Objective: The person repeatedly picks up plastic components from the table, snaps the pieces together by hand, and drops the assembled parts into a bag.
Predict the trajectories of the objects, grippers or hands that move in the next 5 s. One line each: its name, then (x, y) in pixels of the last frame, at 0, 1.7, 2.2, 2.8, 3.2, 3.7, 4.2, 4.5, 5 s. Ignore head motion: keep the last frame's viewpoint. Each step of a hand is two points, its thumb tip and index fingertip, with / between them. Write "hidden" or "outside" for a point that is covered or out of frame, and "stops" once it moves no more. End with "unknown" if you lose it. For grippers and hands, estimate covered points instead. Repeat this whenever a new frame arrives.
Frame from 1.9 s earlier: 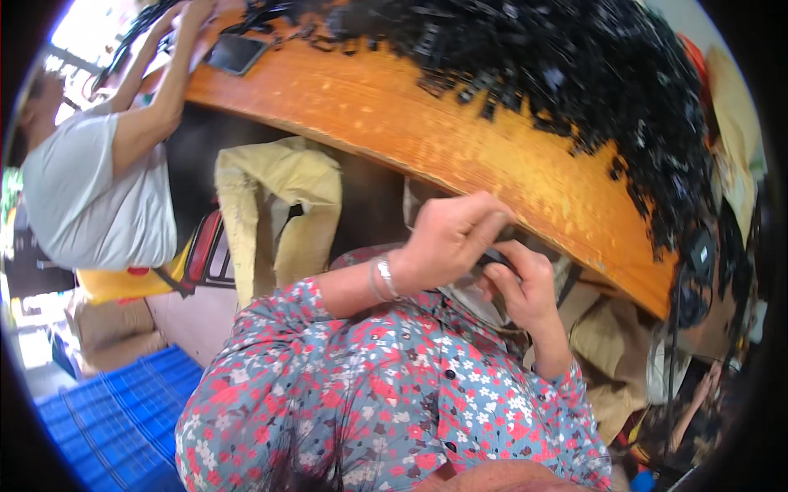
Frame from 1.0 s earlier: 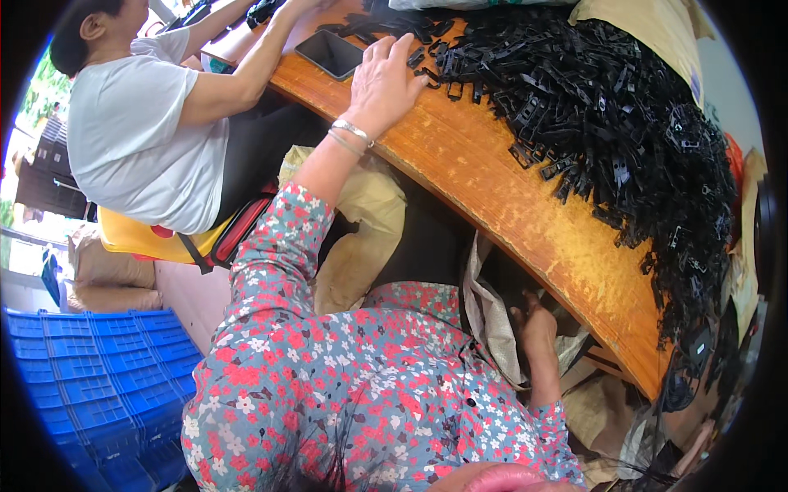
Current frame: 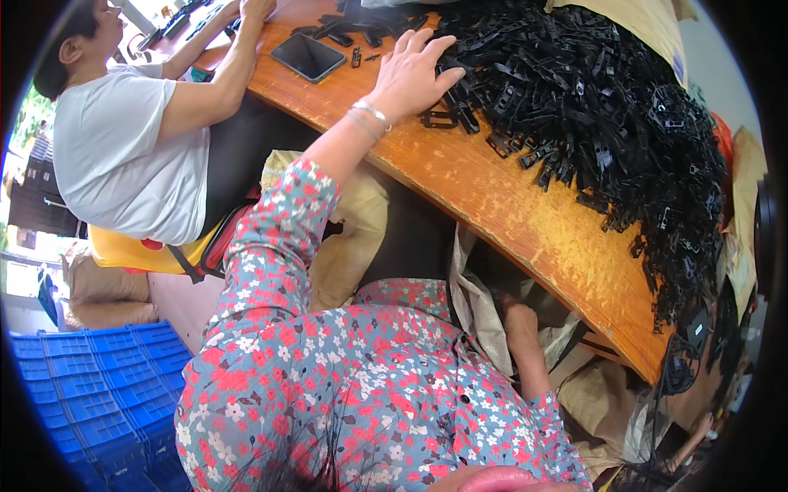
black plastic lever: hidden hidden (540, 191) (540, 191) (540, 191) (535, 184) (569, 178) (540, 188) (479, 198)
bunch of black plastic parts: hidden (450, 90) (448, 89) (446, 87) (450, 86) (456, 97) (453, 99) (450, 101) (445, 105)
left hand: (456, 72)/(448, 40) (461, 96)/(452, 78) (456, 95)/(450, 77) (455, 90)/(447, 71) (458, 89)/(449, 70) (451, 65)/(457, 60) (490, 88)/(495, 90) (514, 134)/(520, 116) (469, 196)/(480, 180)
right hand: (506, 309)/(504, 301) (522, 135)/(524, 124) (504, 111)/(500, 102) (541, 129)/(544, 110) (540, 130)/(540, 107) (547, 198)/(547, 185) (567, 197)/(575, 178) (543, 210)/(552, 196) (508, 211)/(505, 194)

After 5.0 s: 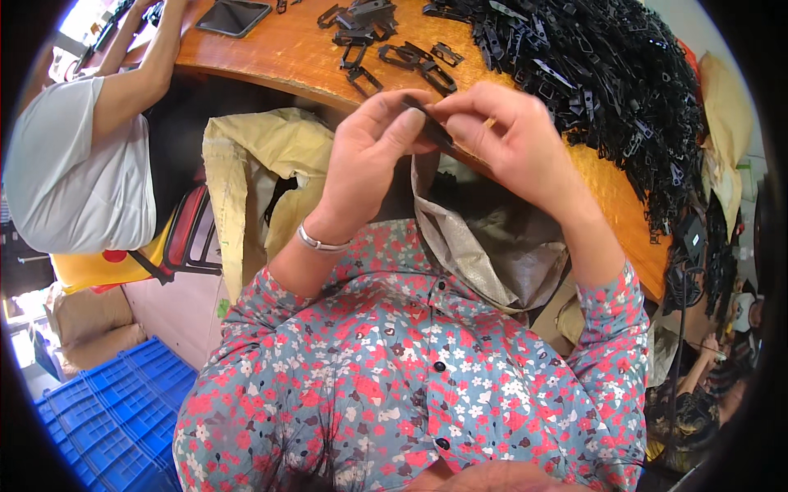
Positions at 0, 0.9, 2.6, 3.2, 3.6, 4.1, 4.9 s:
black plastic lever: (428, 123) (406, 141) hidden hidden (420, 155) (424, 137) (424, 140)
black plastic frame: (436, 77) (449, 89) (451, 86) (450, 84) (450, 85) (435, 109) (434, 112)
small black plastic insert: (447, 54) (447, 54) (451, 80) (450, 81) (449, 82) (434, 107) (432, 109)
left hand: (411, 110)/(422, 94) (387, 122)/(407, 106) unknown
right hand: (459, 119)/(452, 102) (460, 82)/(465, 81) (466, 77)/(473, 79) (462, 76)/(469, 74) (457, 76)/(463, 73) (447, 106)/(450, 98) (447, 114)/(446, 102)

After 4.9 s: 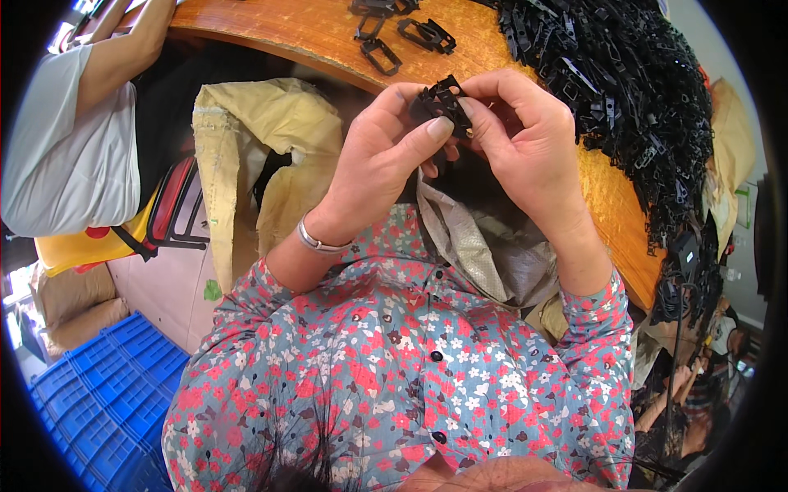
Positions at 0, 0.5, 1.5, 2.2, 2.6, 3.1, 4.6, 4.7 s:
black plastic lever: (430, 129) (427, 122) (441, 136) (446, 148) (450, 156) (469, 150) (502, 163) (503, 162)
black plastic frame: (451, 106) (452, 111) (460, 114) (473, 132) (491, 154) (664, 208) hidden hidden
small black plastic insert: (448, 102) (448, 105) (459, 111) (473, 128) (494, 150) hidden hidden hidden
left hand: (442, 122)/(441, 101) (445, 129)/(440, 102) (461, 145)/(458, 117) (461, 143)/(465, 115) (465, 142)/(463, 114) (476, 154)/(482, 117) (507, 174)/(513, 133) (510, 175)/(514, 135)
right hand: (464, 110)/(465, 97) (470, 112)/(473, 98) (463, 129)/(468, 109) (467, 156)/(454, 109) (491, 159)/(485, 132) (668, 181)/(665, 156) (513, 199)/(535, 172) (512, 199)/(535, 173)

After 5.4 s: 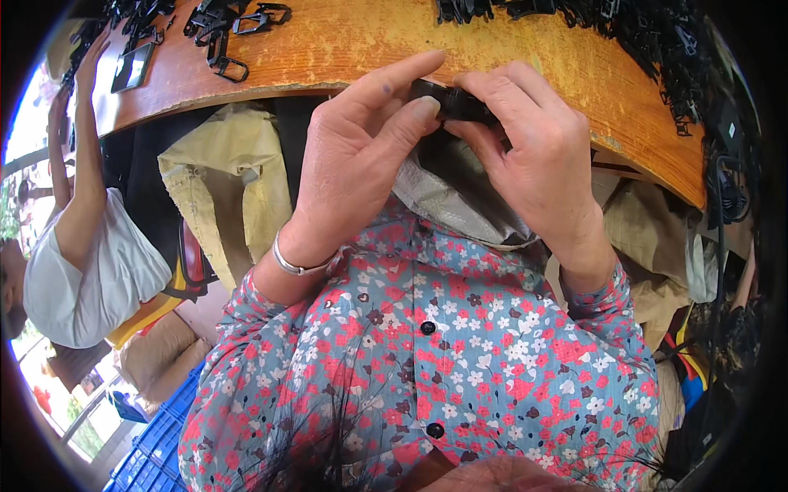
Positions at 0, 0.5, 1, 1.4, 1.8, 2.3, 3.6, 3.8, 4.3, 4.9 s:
black plastic lever: (441, 98) (435, 107) (451, 108) (442, 103) (446, 145) (434, 158) (264, 178) hidden hidden hidden
left hand: (430, 108)/(431, 56) (452, 125)/(435, 64) (446, 123)/(437, 65) (432, 111)/(424, 65) (395, 88)/(421, 66) (402, 72)/(472, 95) (240, 163)/(249, 162) (204, 185)/(203, 185) (367, 36)/(373, 13) (440, 18)/outside
right hand: (459, 124)/(466, 88) (453, 125)/(447, 89) (443, 140)/(450, 85) (440, 132)/(439, 81) (440, 171)/(434, 132) (410, 184)/(400, 149) (411, 155)/(400, 139) (474, 149)/(462, 130) (634, 64)/(636, 55) (592, 35)/(599, 25)

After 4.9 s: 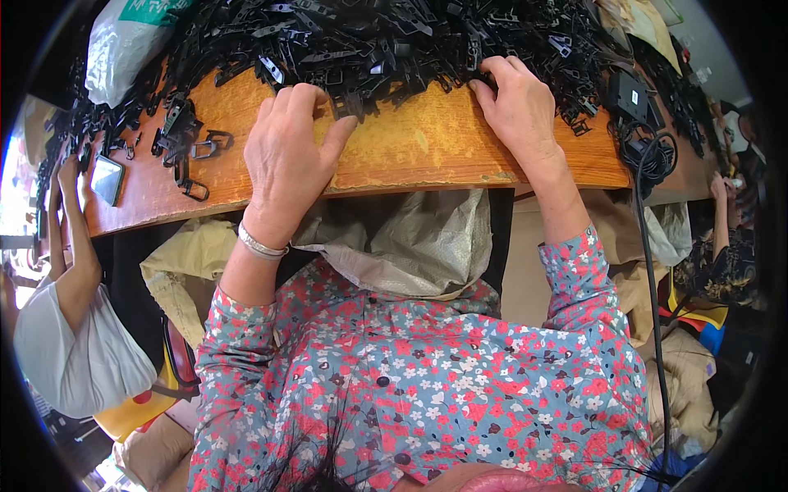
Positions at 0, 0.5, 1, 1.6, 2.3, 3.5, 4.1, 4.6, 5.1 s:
black plastic frame: (204, 149) (204, 149) (204, 149) (204, 149) (204, 149) (204, 149) (218, 142) (248, 140) (336, 166)
small black plastic insert: hidden (466, 109) (472, 97) (448, 123) (463, 114) (441, 157) (409, 178) (387, 174) (368, 169)
small black plastic insert: hidden hidden hidden (432, 128) (440, 133) (450, 121) stops
left hand: (340, 120)/(326, 102) (336, 134)/(325, 117) (333, 140)/(319, 124) (421, 139)/(417, 129) (428, 147)/(429, 144) (396, 173)/(393, 151) (215, 150)/(214, 132) (253, 147)/(243, 122) (318, 167)/(332, 95)
right hand: (478, 81)/(483, 69) (484, 116)/(485, 110) (484, 108)/(487, 103) (463, 128)/(464, 125) (481, 120)/(484, 122) (441, 157)/(430, 142) (411, 175)/(403, 169) (391, 170)/(386, 165) (369, 168)/(374, 165)

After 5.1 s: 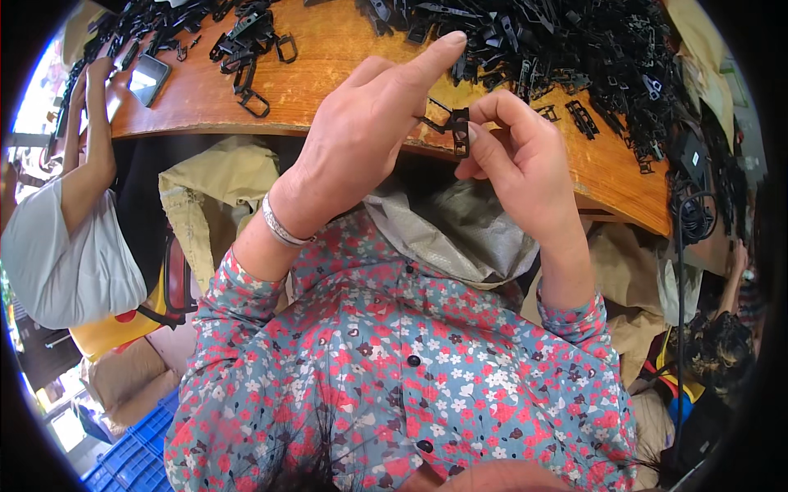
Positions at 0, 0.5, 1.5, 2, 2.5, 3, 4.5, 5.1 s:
black plastic frame: (435, 117) (452, 110) (457, 130) (459, 166) (451, 165) (460, 141) hidden hidden
small black plastic insert: (461, 132) (465, 135) (462, 132) (461, 164) (450, 161) (461, 139) hidden hidden
black plastic lever: (426, 69) (426, 69) (426, 69) (432, 66) (422, 64) (449, 123) (470, 226) (415, 199)
left hand: (407, 113)/(458, 44) (441, 121)/(437, 60) (458, 147)/(465, 111) (446, 80)/(434, 61) (415, 81)/(408, 48) (444, 142)/(452, 102) (489, 179)/(520, 172) (407, 129)/(424, 136)
right hand: (464, 130)/(468, 129) (468, 125)/(462, 119) (457, 145)/(471, 135) (453, 166)/(450, 148) (447, 174)/(441, 151) (453, 159)/(463, 131) (424, 228)/(417, 204) (423, 223)/(415, 212)

